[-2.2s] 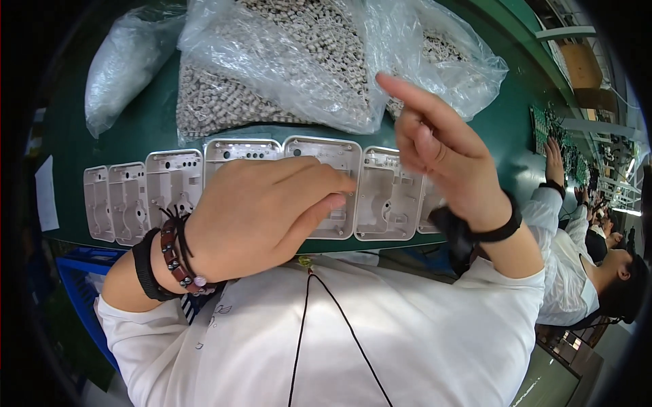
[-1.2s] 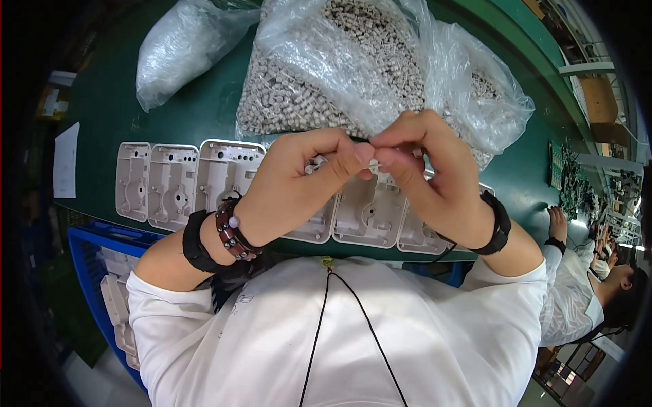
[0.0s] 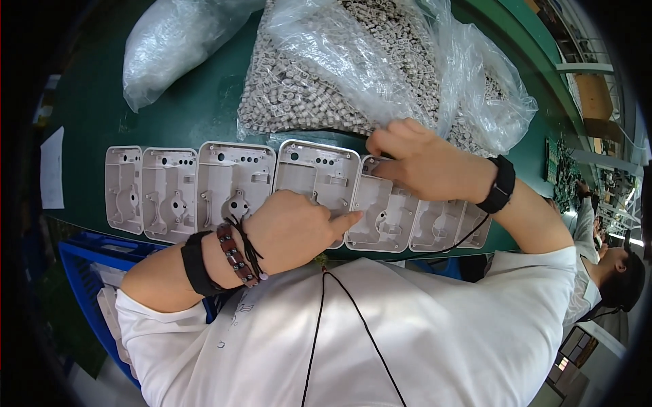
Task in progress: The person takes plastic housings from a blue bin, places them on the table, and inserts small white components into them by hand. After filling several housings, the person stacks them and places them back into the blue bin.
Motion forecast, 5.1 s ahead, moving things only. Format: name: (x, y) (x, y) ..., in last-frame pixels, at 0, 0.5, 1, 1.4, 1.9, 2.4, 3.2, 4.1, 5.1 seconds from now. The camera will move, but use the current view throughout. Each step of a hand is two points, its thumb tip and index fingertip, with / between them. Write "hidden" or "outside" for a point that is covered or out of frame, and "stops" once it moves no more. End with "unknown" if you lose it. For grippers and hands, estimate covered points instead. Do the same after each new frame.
white plastic housing: (124, 189) (124, 189) (124, 189) (124, 189) (124, 189) (124, 189) (124, 189) (124, 189) (118, 162)
white plastic housing: (169, 193) (169, 193) (169, 193) (169, 193) (169, 193) (169, 193) (169, 193) (169, 193) (145, 172)
white plastic housing: (235, 188) (235, 188) (235, 188) (235, 188) (235, 188) (235, 188) (235, 188) (235, 188) (190, 179)
white plastic housing: (316, 183) (316, 183) (316, 183) (316, 183) (316, 183) (316, 183) (316, 183) (316, 183) (326, 199)
white plastic housing: (383, 209) (383, 209) (383, 209) (383, 209) (383, 209) (383, 209) (365, 197) (490, 180) (515, 173)
white plastic housing: (436, 224) (436, 224) (436, 224) (436, 224) (436, 224) (436, 224) (435, 196) (520, 184) (533, 185)
white plastic housing: (473, 226) (473, 226) (473, 226) (473, 226) (473, 226) (473, 226) (481, 214) (536, 187) (544, 191)
left hand: (337, 232)/(355, 210) (332, 183)/(338, 160) (298, 153)/(288, 167) (277, 201)/(264, 196) (275, 210)/(269, 205) (280, 211)/(272, 207) (276, 204)/(269, 194) (102, 139)/(107, 129) (112, 159)/(106, 164)
right hand: (396, 171)/(382, 172) (355, 181)/(308, 96) (319, 165)/(301, 148) (331, 156)/(320, 151) (308, 158)/(312, 154) (339, 172)/(318, 156) (407, 207)/(451, 185) (508, 186)/(523, 166) (353, 242)/(359, 207)

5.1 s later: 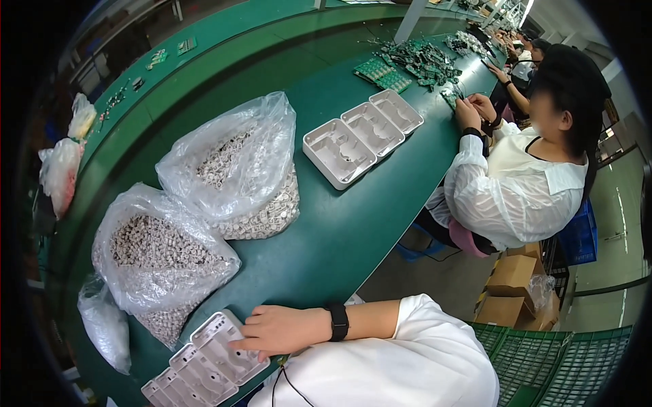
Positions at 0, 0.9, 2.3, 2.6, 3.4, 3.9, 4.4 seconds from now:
white plastic housing: (156, 396) (182, 374) (175, 378) stops
white plastic housing: (176, 390) (211, 358) (186, 359) stops
white plastic housing: (202, 374) (243, 329) (230, 334) stops
white plastic housing: (229, 346) (278, 289) (257, 297) stops
handful of small white button strips: hidden hidden (212, 353) (237, 354) (240, 360) (235, 348) (178, 368)
small white button strip: hidden hidden (241, 330) (250, 335) (258, 356) hidden hidden
left hand: (151, 397)/(151, 402) (158, 372)/(163, 384) (225, 344)/(231, 333) (251, 346)/(247, 335) (255, 343)/(263, 357) (247, 340)/(247, 336) (183, 348)/(186, 332)
right hand: (262, 357)/(234, 342) (287, 295)/(284, 267) (248, 325)/(244, 320) (259, 331)/(249, 327) (269, 354)/(257, 352) (275, 301)/(272, 298) (265, 271)/(261, 268)

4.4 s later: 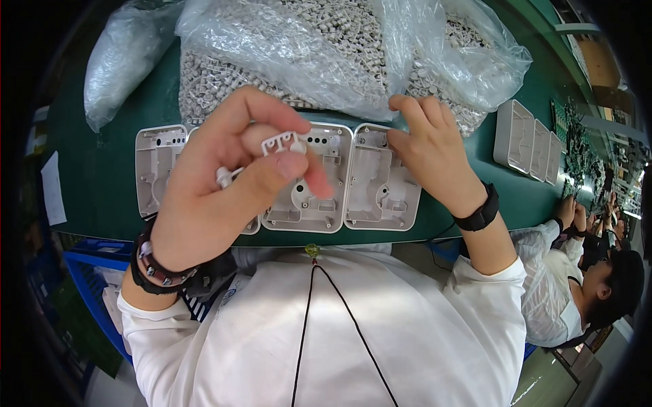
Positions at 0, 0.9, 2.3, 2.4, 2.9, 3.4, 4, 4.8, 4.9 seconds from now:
handful of small white button strips: (226, 177) (185, 176) (233, 185) (192, 178) (139, 179) (179, 176) (188, 165) (117, 153) (107, 151)
small white button strip: (283, 144) (244, 142) (277, 146) (314, 111) hidden hidden hidden hidden hidden
left hand: (296, 155)/(299, 131) (248, 164)/(263, 130) (264, 168)/(272, 168) (223, 140)/(245, 140) (89, 117)/(186, 123) (136, 102)/(233, 148) (142, 99)/(246, 147) (144, 126)/(137, 114) (143, 122)/(141, 124)
right hand: (400, 148)/(402, 143) (412, 154)/(409, 142) (308, 153)/(297, 139) (327, 127)/(322, 115) (331, 140)/(330, 133) (335, 140)/(331, 133) (313, 154)/(299, 139) (186, 98)/(154, 95) (173, 99)/(141, 101)

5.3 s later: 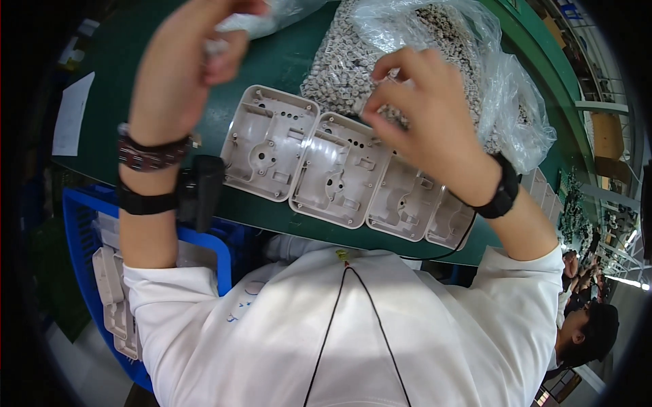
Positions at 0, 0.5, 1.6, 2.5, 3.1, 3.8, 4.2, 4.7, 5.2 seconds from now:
handful of small white button strips: (215, 46) (205, 40) hidden hidden hidden (202, 11) (255, 13) hidden hidden
left hand: outside/(247, 5) outside (273, 11)/(329, 43) (159, 1)/(162, 3) outside outside/(211, 1) (272, 16)/(265, 5) (447, 50)/(452, 32) (464, 104)/(462, 92)
right hand: (383, 110)/(383, 106) (368, 144)/(366, 137) (302, 86)/(300, 63) (299, 93)/(302, 86) (301, 106)/(299, 101) (317, 116)/(314, 110) (502, 86)/(491, 56) (497, 105)/(497, 97) (505, 100)/(497, 87)

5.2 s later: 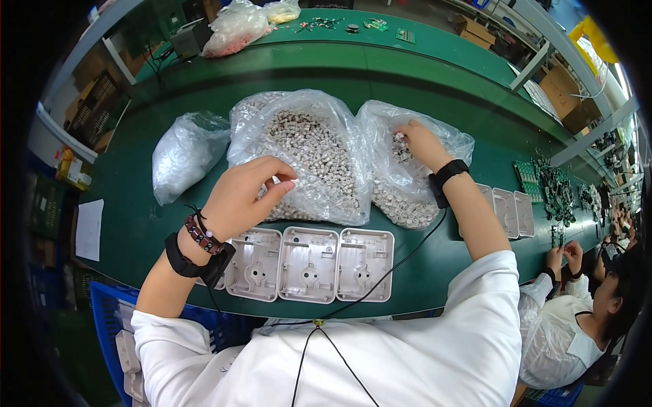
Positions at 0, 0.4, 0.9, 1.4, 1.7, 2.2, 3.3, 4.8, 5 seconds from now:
handful of small white plastic buttons: (400, 137) (403, 133) hidden hidden hidden hidden hidden (208, 235) (221, 238)
small white plastic button: hidden hidden hidden hidden hidden (370, 227) (358, 238) hidden hidden
left hand: (290, 187)/(289, 178) (284, 219)/(286, 212) (299, 192)/(317, 198) (331, 245)/(355, 259) (339, 230)/(364, 247) (329, 229)/(333, 250) (333, 283)/(338, 262) (199, 196)/(231, 209) (211, 195)/(245, 215)
right hand: (407, 140)/(395, 133) (410, 134)/(402, 128) (383, 114)/(371, 109) (327, 296)/(307, 278) (333, 284)/(315, 265) (368, 242)/(357, 208) (367, 238)/(363, 234) (309, 240)/(302, 237) (250, 238)/(238, 228)

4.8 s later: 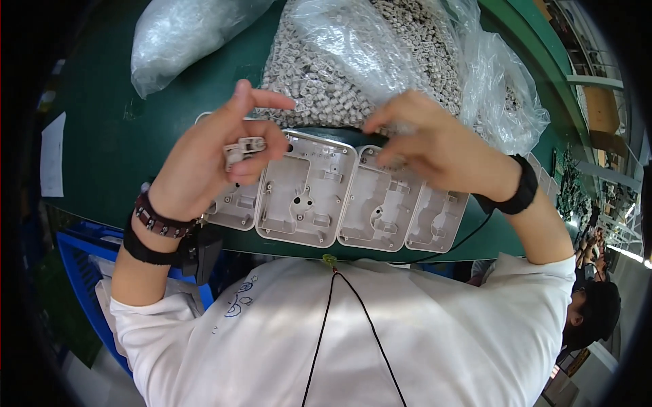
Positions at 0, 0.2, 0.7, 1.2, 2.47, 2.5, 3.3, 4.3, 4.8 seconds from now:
white plastic housing: (234, 201) (234, 201) (234, 201) (234, 201) (292, 193) (291, 193) (289, 198) stops
handful of small white plastic buttons: (243, 151) (261, 153) (255, 155) hidden hidden hidden hidden hidden hidden
small white plastic button: hidden hidden (277, 115) (250, 72) hidden hidden hidden hidden hidden
small white plastic button: hidden hidden hidden hidden hidden hidden (185, 126) (206, 65) hidden
left hand: (238, 75)/(289, 105) (255, 75)/(308, 116) (246, 69)/(314, 108) (198, 84)/(221, 65) (250, 202)/(255, 186) (250, 202)/(254, 187) (132, 66)/(211, 58) (189, 73)/(209, 76) (200, 127)/(196, 103)
right hand: (399, 173)/(394, 168) (330, 163)/(313, 144) (284, 130)/(275, 107) (287, 100)/(291, 72) (314, 155)/(306, 150) (317, 157)/(307, 152) (203, 129)/(189, 107) (204, 71)/(197, 52) (224, 114)/(222, 110)

